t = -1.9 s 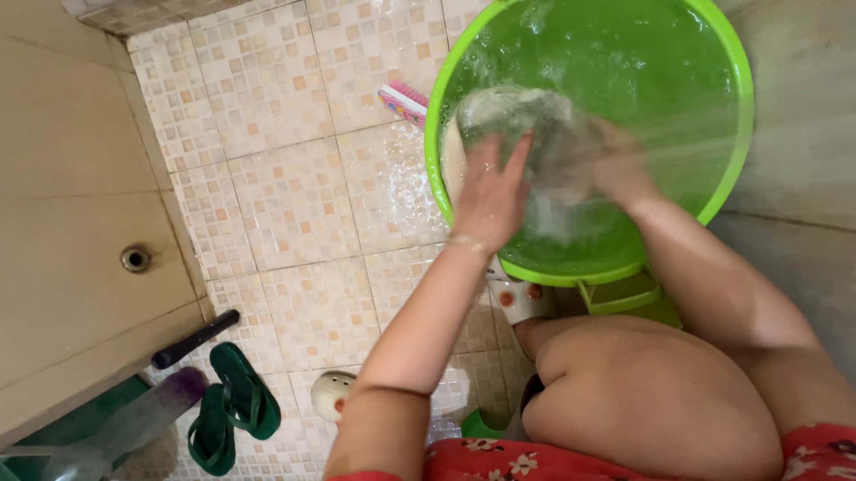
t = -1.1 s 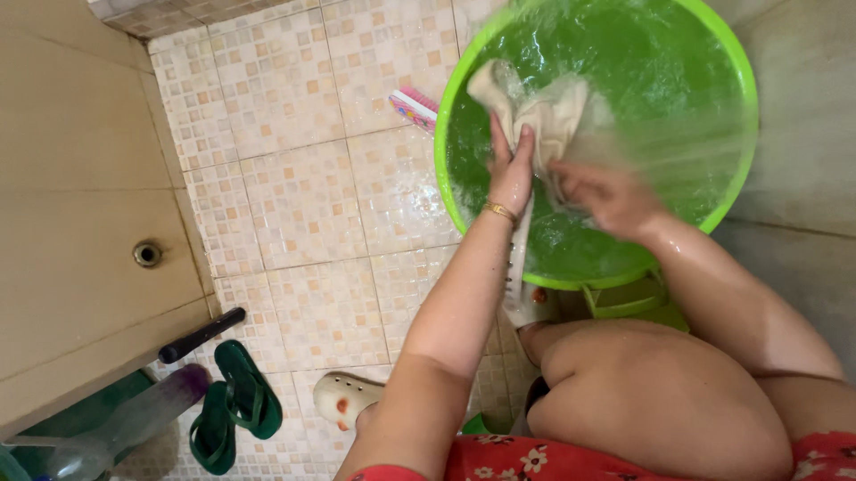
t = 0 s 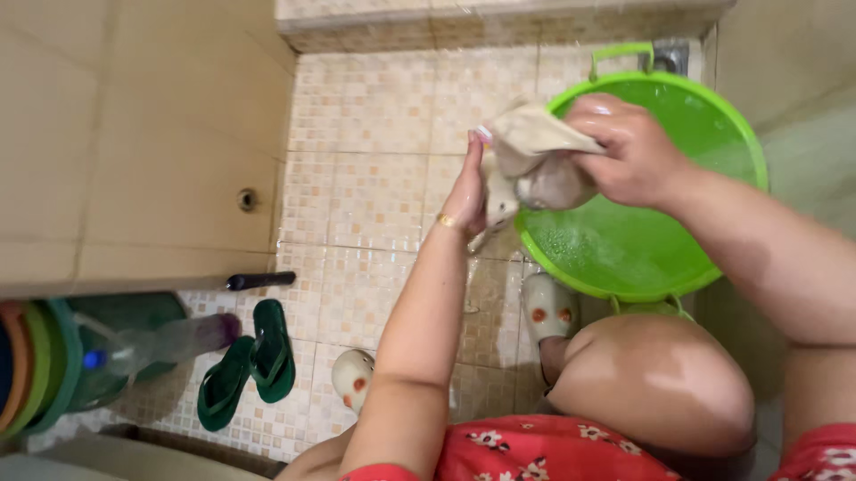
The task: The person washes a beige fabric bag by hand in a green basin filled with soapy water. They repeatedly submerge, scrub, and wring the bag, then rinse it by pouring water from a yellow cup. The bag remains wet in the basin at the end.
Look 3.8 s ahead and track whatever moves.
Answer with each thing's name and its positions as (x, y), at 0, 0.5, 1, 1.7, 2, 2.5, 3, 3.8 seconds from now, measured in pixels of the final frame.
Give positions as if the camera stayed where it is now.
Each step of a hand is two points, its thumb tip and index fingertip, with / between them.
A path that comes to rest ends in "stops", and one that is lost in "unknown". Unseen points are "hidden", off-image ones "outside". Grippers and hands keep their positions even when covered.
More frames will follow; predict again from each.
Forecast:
beige fabric bag with strap: (538, 160) (371, 235) (406, 284) (417, 288) (396, 251) (419, 253) (371, 242) (363, 245)
left hand: (472, 133)/(522, 140) (434, 255)/(397, 206) (418, 261)/(405, 252) (431, 279)/(400, 257) (406, 266)/(374, 242) (432, 289)/(413, 251) (385, 260)/(373, 253) (382, 248)/(370, 239)
right hand: (570, 157)/(559, 149) (358, 229)/(342, 217) (367, 308)/(355, 282) (402, 246)/(405, 247) (430, 254)/(421, 216) (412, 302)/(401, 274) (416, 294)/(405, 275) (481, 254)/(480, 241)

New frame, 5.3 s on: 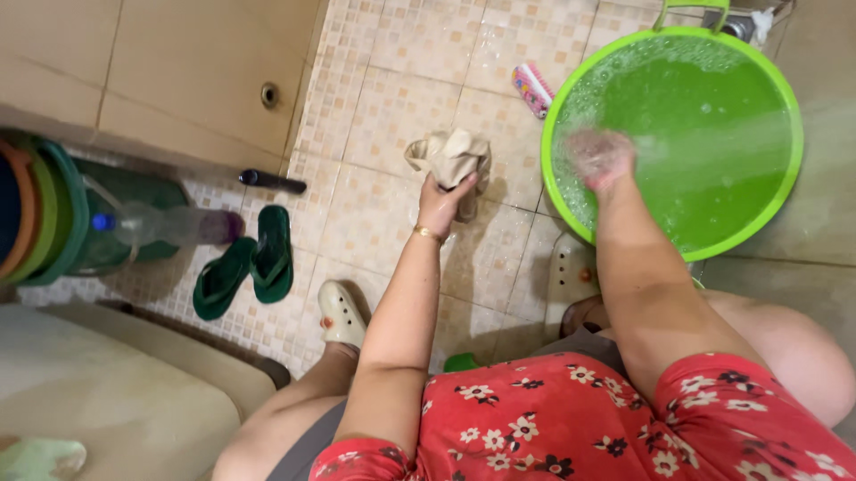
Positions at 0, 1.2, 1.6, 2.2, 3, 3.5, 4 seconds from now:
beige fabric bag with strap: (452, 160) (604, 135) (593, 155) (653, 135) (601, 181) (606, 167) (605, 161)
left hand: (473, 179)/(459, 165) (603, 132)/(592, 119) (577, 166)/(576, 163) (613, 122)/(608, 115) (572, 150)/(579, 129) (610, 165)/(583, 143) (601, 164)/(600, 137)
right hand: (603, 130)/(583, 125) (643, 164)/(648, 138) (639, 192)/(640, 173) (686, 172)/(711, 154) (619, 175)/(621, 162) (625, 189)/(626, 177) (600, 193)/(601, 180)

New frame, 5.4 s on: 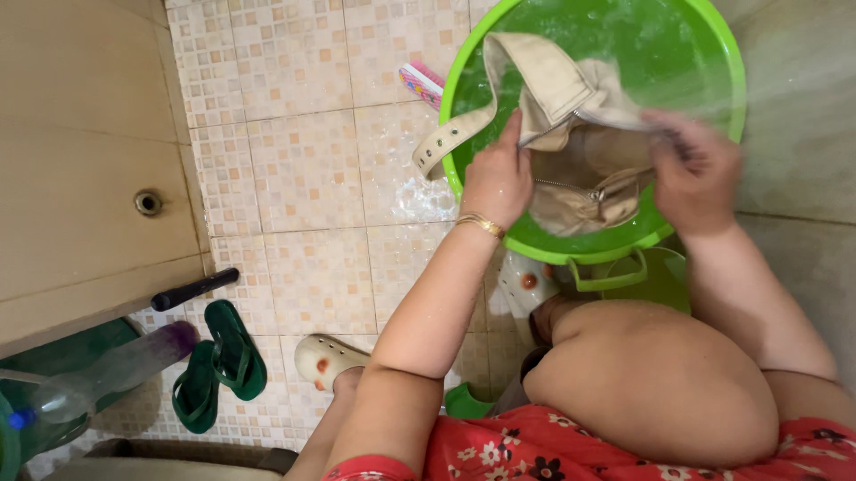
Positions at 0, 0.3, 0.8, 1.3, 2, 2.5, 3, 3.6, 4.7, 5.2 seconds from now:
beige fabric bag with strap: (586, 154) (561, 159) (592, 173) (570, 177) (603, 161) (570, 149) (606, 159) (566, 154) (610, 147) (576, 149)
left hand: (523, 152)/(515, 111) (526, 179)/(525, 156) (539, 163)/(534, 154) (537, 153)/(537, 159) (551, 160)/(559, 163) (529, 120)/(569, 127) (560, 163)/(567, 152) (529, 121)/(550, 114) (564, 160)/(551, 138) (537, 112)/(555, 112)
right hand: (654, 139)/(647, 120) (581, 175)/(582, 130) (639, 160)/(620, 126) (567, 169)/(585, 148) (668, 117)/(624, 115) (591, 130)/(564, 133) (656, 127)/(615, 112) (603, 143)/(616, 120) (641, 116)/(638, 112) (593, 148)/(636, 81)

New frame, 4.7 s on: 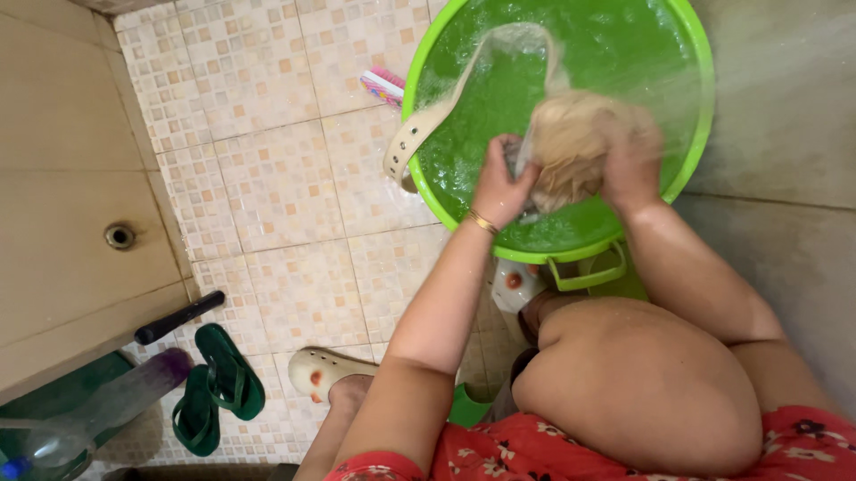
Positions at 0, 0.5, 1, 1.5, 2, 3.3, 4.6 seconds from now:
beige fabric bag with strap: (575, 147) (540, 152) (555, 159) (574, 146) (540, 155) (531, 158) (524, 152)
left hand: (532, 162)/(517, 141) (499, 117)/(518, 116) (545, 134)/(541, 112) (537, 153)/(524, 121) (531, 153)/(533, 151) (507, 129)/(532, 134) (498, 136)/(501, 133)
right hand: (601, 116)/(598, 111) (554, 152)/(592, 81) (534, 150)/(546, 130) (603, 132)/(603, 112) (532, 147)/(551, 112) (529, 154)/(537, 123) (519, 164)/(531, 129)

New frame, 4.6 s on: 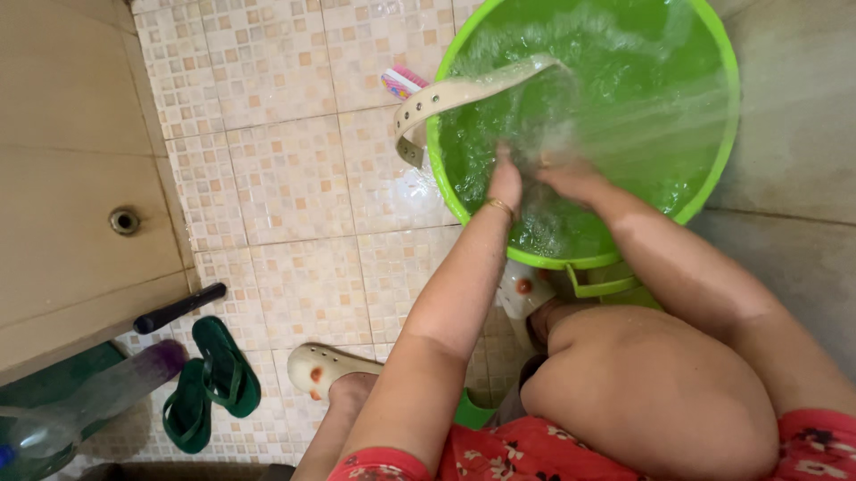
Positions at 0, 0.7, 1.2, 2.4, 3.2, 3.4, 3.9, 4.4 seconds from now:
beige fabric bag with strap: (538, 160) (539, 205) (245, 285) (305, 400) (316, 426) (332, 434) (348, 403) (329, 366)
left hand: (512, 143)/(514, 140) (433, 196)/(388, 106) (284, 353)/(310, 249) (295, 403)/(258, 389) (309, 433)/(271, 419) (341, 477)/(290, 452) (363, 422)/(310, 416) (354, 426)/(318, 332)
right hand: (533, 172)/(546, 138) (565, 220)/(543, 150) (237, 358)/(135, 297) (334, 433)/(297, 388) (355, 458)/(331, 432) (349, 442)/(327, 417) (352, 421)/(336, 404) (360, 417)/(344, 386)

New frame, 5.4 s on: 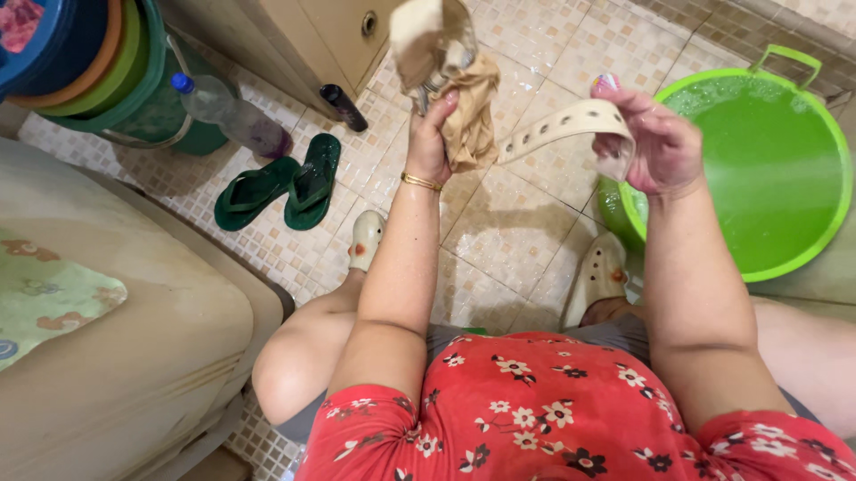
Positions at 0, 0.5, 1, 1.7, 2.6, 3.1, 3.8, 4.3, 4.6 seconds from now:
beige fabric bag with strap: (455, 87) (494, 108) (515, 121) (533, 157) (533, 148) (557, 161) (567, 147) (534, 148) (530, 139)
left hand: (453, 99)/(454, 76) (497, 134)/(493, 94) (506, 134)/(496, 98) (531, 172)/(499, 77) (502, 129)/(510, 108) (520, 114)/(553, 99) (528, 141)/(532, 102) (522, 144)/(502, 123) (520, 143)/(492, 126)
right hand: (631, 128)/(603, 100) (513, 137)/(525, 109) (568, 140)/(577, 107) (507, 206)/(505, 158) (564, 189)/(551, 142) (572, 202)/(578, 127) (584, 129)/(622, 119) (563, 193)/(583, 135) (584, 156)/(604, 114)

